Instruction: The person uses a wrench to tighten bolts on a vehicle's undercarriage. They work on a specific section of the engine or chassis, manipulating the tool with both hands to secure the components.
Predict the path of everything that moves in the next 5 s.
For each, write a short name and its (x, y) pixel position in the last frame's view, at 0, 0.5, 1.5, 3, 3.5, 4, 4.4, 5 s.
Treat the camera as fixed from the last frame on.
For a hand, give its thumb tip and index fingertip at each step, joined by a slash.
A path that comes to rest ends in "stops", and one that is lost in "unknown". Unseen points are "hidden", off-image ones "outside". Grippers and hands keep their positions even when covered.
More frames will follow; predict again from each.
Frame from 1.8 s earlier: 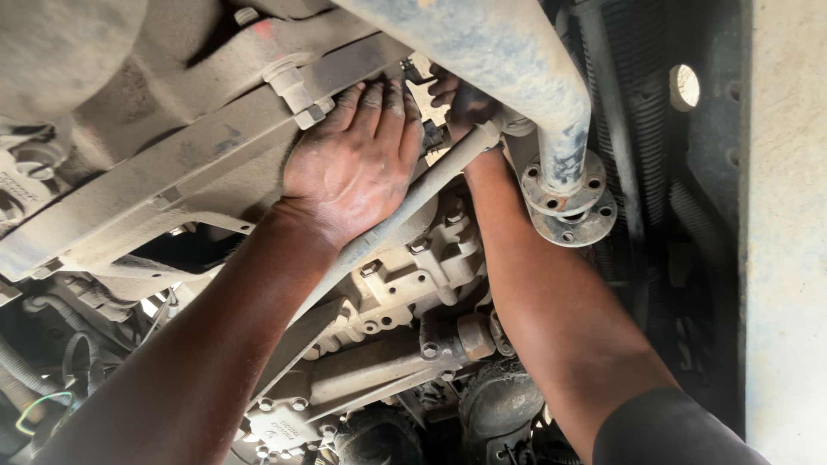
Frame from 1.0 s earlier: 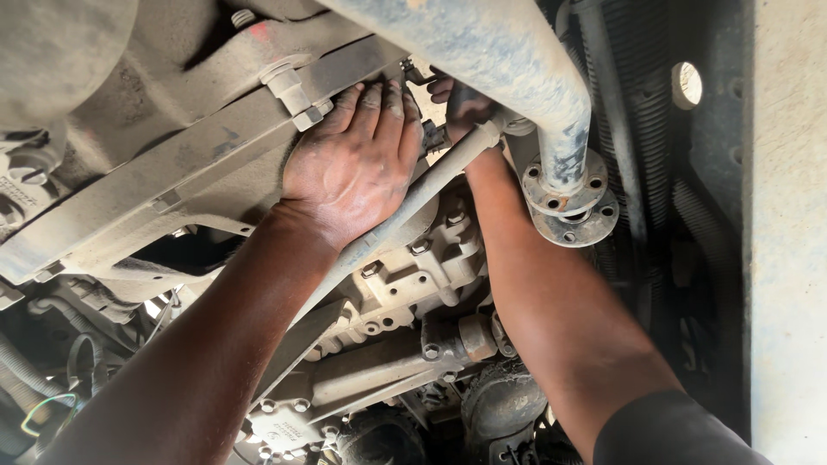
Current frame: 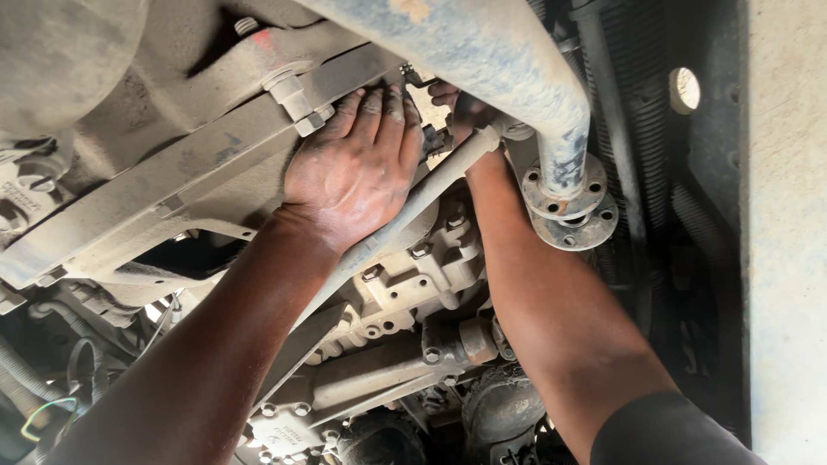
right hand: (481, 69)/(449, 70) (448, 70)/(433, 73) (460, 67)/(439, 68) (435, 87)/(420, 88) (461, 74)/(442, 80) (458, 80)/(444, 81) (449, 72)/(434, 75) (490, 66)/(459, 65)

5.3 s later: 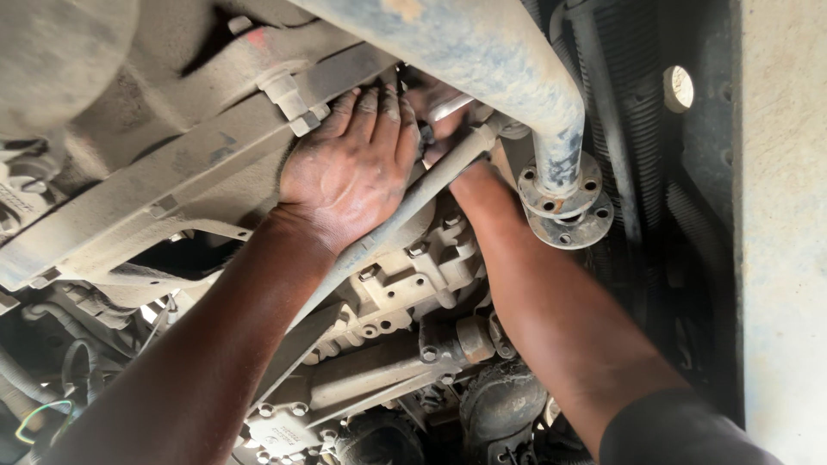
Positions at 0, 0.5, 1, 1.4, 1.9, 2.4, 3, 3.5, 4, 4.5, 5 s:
chrome socket wrench: (447, 107) (443, 100) (438, 92) (445, 97) (454, 102) hidden hidden hidden hidden hidden (459, 100)
right hand: (427, 84)/(416, 84) (455, 83)/(440, 81) (422, 87)/(411, 90) (451, 74)/(437, 74) (416, 101)/(412, 96) (473, 74)/(443, 70) (458, 69)/(441, 72) (431, 86)/(420, 86) (450, 74)/(436, 77) (445, 77)/(435, 76) (415, 106)/(416, 98)

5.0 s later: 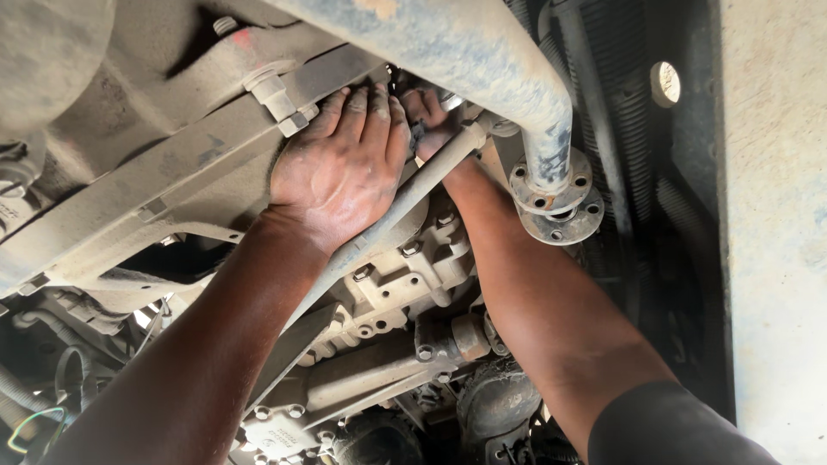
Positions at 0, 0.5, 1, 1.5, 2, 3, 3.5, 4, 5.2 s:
chrome socket wrench: (450, 101) (444, 105) (439, 108) (433, 112) hidden hidden (425, 120) (422, 100) hidden
right hand: (405, 109)/(407, 100) (458, 72)/(431, 76) (457, 76)/(425, 80) (422, 93)/(410, 79) (424, 94)/(414, 87) (448, 71)/(427, 71) (417, 96)/(409, 91) (403, 103)/(403, 95) (440, 75)/(423, 79)

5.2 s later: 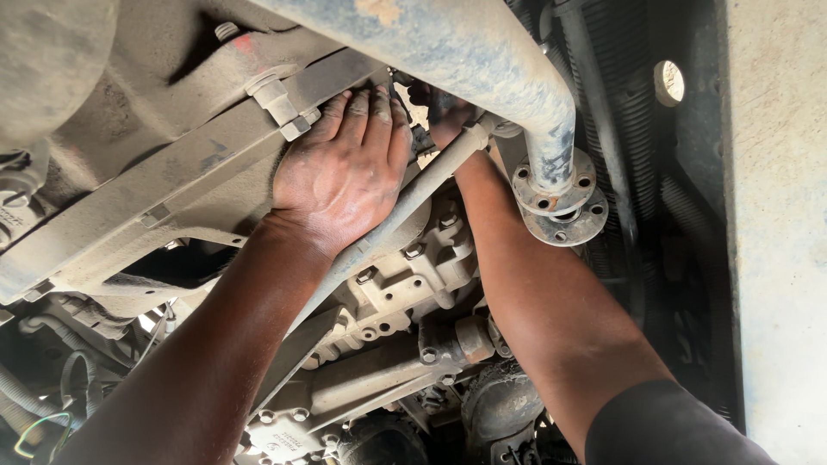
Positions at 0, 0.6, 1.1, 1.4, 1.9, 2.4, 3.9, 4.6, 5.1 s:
chrome socket wrench: hidden hidden (442, 105) hidden hidden hidden hidden hidden (435, 124)
right hand: (444, 73)/(427, 77) (461, 74)/(433, 75) (425, 83)/(411, 89) (431, 83)/(417, 87) (456, 69)/(429, 76) (441, 79)/(426, 84) (439, 76)/(425, 78) (462, 69)/(432, 71) (412, 106)/(409, 98)

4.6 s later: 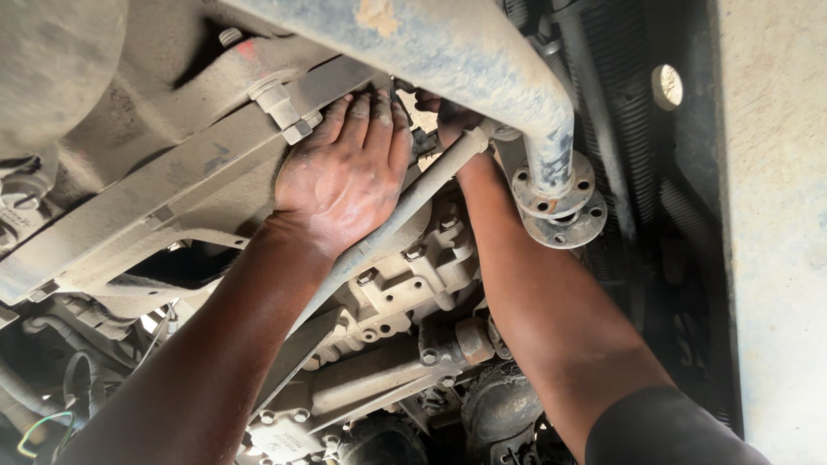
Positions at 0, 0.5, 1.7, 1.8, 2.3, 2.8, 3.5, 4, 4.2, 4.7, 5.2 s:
right hand: (464, 73)/(435, 75) (415, 110)/(411, 102) (452, 80)/(433, 80) (460, 83)/(439, 77) (426, 104)/(406, 104) (446, 85)/(433, 79) (443, 88)/(429, 85) (423, 100)/(408, 100) (431, 95)/(417, 94) (434, 90)/(413, 91) (462, 81)/(433, 81)

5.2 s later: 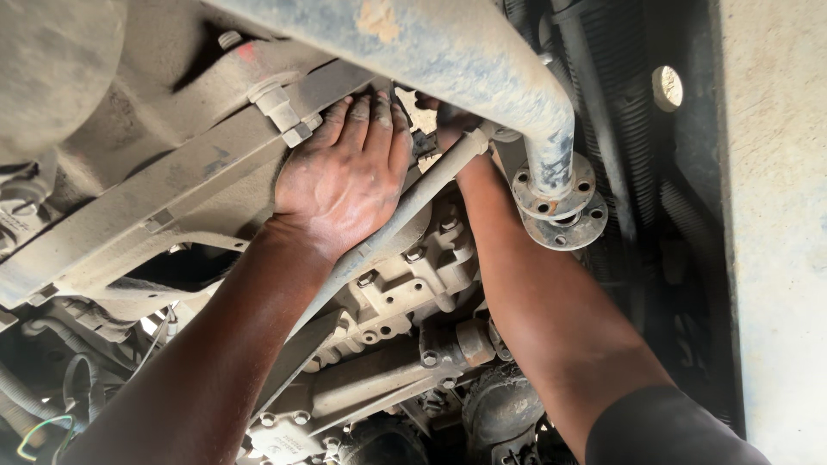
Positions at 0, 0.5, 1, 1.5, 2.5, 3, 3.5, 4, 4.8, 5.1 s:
right hand: (461, 82)/(432, 82) (442, 88)/(418, 90) (428, 92)/(411, 98) (453, 77)/(431, 77) (420, 86)/(407, 84) (465, 57)/(435, 63) (456, 69)/(433, 72) (433, 84)/(423, 79) stops

